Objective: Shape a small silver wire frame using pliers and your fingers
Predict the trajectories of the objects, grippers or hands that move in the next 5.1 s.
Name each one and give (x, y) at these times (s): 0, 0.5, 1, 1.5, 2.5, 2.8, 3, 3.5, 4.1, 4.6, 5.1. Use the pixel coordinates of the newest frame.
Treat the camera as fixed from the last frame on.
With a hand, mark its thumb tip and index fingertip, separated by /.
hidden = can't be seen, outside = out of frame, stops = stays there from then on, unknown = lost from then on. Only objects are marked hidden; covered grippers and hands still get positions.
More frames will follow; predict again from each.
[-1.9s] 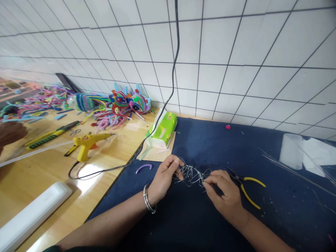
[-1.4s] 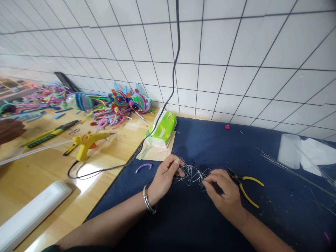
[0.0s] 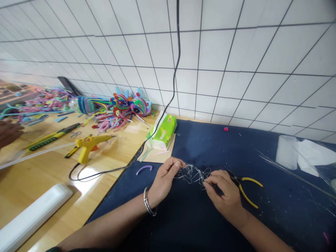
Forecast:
left hand: (179, 162)/(183, 167) (179, 161)/(182, 168) (182, 162)/(185, 167) (184, 169)/(186, 172) (180, 174)/(187, 173) (174, 172)/(187, 176) (173, 173)/(185, 176) (179, 170)/(181, 169) (174, 166)/(179, 167) (178, 172)/(183, 174) (182, 175)/(185, 176)
right hand: (209, 185)/(206, 185) (209, 184)/(206, 185) (209, 183)/(206, 185) (209, 183)/(207, 184) (208, 183)/(207, 184) (208, 183)/(207, 184) (208, 183)/(207, 185) (209, 183)/(206, 184) (208, 185)/(206, 186) (207, 186)/(204, 188) (203, 190)/(200, 191)

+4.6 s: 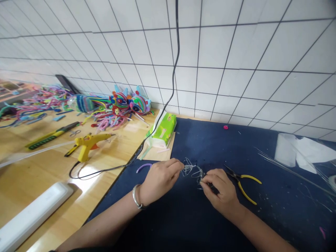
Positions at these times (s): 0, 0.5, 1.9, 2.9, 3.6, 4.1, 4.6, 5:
small silver wire frame: (192, 170) (193, 170) (197, 170) (199, 169) (196, 171) stops
left hand: (178, 170)/(183, 171) (182, 172)/(185, 173) (195, 199)/(199, 180) (190, 182)/(193, 182) (192, 183)/(195, 186) (188, 173)/(192, 166) (192, 175)/(192, 174) (191, 172)/(191, 174)

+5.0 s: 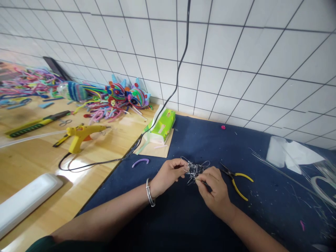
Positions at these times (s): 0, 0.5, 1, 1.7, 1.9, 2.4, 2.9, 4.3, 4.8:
small silver wire frame: (194, 170) (194, 170) (195, 171) (195, 169) (194, 168) (196, 167) (199, 167) (191, 175) (193, 185)
left hand: (189, 168)/(189, 170) (185, 167)/(185, 165) (188, 172)/(188, 171) (190, 173)/(196, 171) (191, 174)/(195, 176) (194, 177)/(195, 177) (188, 176)/(193, 175) (183, 169)/(185, 173) (191, 173)/(191, 177)
right hand: (201, 181)/(198, 183) (206, 173)/(205, 178) (204, 174)/(203, 178) (202, 176)/(199, 178) (201, 178)/(198, 179) (200, 179)/(194, 178) (198, 181)/(191, 176) (202, 179)/(196, 174) (199, 178)/(194, 174)

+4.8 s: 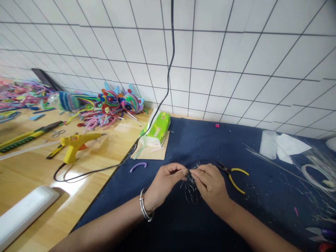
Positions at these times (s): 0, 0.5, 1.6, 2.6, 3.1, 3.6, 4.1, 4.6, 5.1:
small silver wire frame: (190, 182) (192, 178) (181, 175) (189, 181) (192, 183) (191, 184) (190, 182) (184, 191) (190, 195)
left hand: (187, 170)/(188, 175) (189, 175)/(191, 175) (177, 171)/(178, 173) (184, 185)/(185, 188) (190, 183)/(194, 164) (190, 178)/(193, 161) (187, 177)/(194, 163) (190, 174)/(193, 171) (192, 185)/(192, 184)
right hand: (196, 175)/(191, 172) (196, 176)/(192, 174) (200, 175)/(197, 179) (199, 176)/(197, 180) (198, 181)/(197, 186) (196, 182)/(196, 188) (195, 182)/(194, 187) (188, 194)/(186, 195) (196, 187)/(193, 186)

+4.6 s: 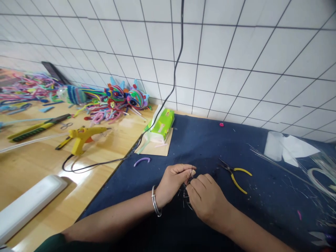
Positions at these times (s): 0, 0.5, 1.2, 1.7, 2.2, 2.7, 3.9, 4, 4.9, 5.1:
small silver wire frame: (187, 188) (192, 192) (192, 190) (190, 196) (193, 200) (195, 202) (192, 190) (192, 189) (190, 172) (188, 164)
left hand: (194, 171)/(196, 169) (195, 182)/(195, 181) (188, 178)/(189, 182) (190, 184)/(190, 187) (191, 180)/(193, 185) (188, 184)/(194, 185) (188, 178)/(189, 182) (189, 179)/(190, 182) (187, 178)/(192, 178) (187, 177)/(192, 176)
right hand: (191, 191)/(189, 192) (199, 184)/(196, 183) (200, 180)/(194, 175) (200, 193)/(192, 190) (202, 183)/(199, 185) (193, 188)/(195, 183) (190, 185)/(190, 181) (191, 184)/(192, 178) (199, 177)/(197, 177) (199, 179)/(198, 180)

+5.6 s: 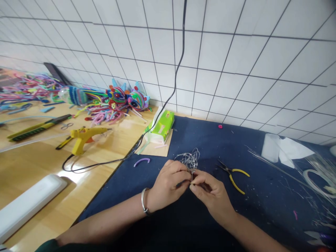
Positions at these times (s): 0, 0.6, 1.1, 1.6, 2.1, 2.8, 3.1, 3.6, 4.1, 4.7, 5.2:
small silver wire frame: (190, 162) (190, 161) (194, 159) stops
left hand: (188, 180)/(192, 180) (189, 178)/(196, 175) (192, 174)/(195, 170) (195, 179)/(200, 176) (192, 178)/(200, 173) (194, 179)/(202, 177) (193, 180)/(199, 180) (195, 178)/(197, 180) (194, 174)/(196, 178) (194, 175)/(196, 178) (193, 174)/(199, 173)
right hand: (194, 187)/(193, 189) (192, 188)/(189, 189) (199, 188)/(193, 190) (200, 185)/(194, 185) (201, 182)/(198, 183) (201, 185)/(195, 186) (199, 187)/(193, 186) (201, 186)/(197, 183) (201, 179)/(201, 178) (196, 184)/(192, 181) (198, 184)/(195, 183)

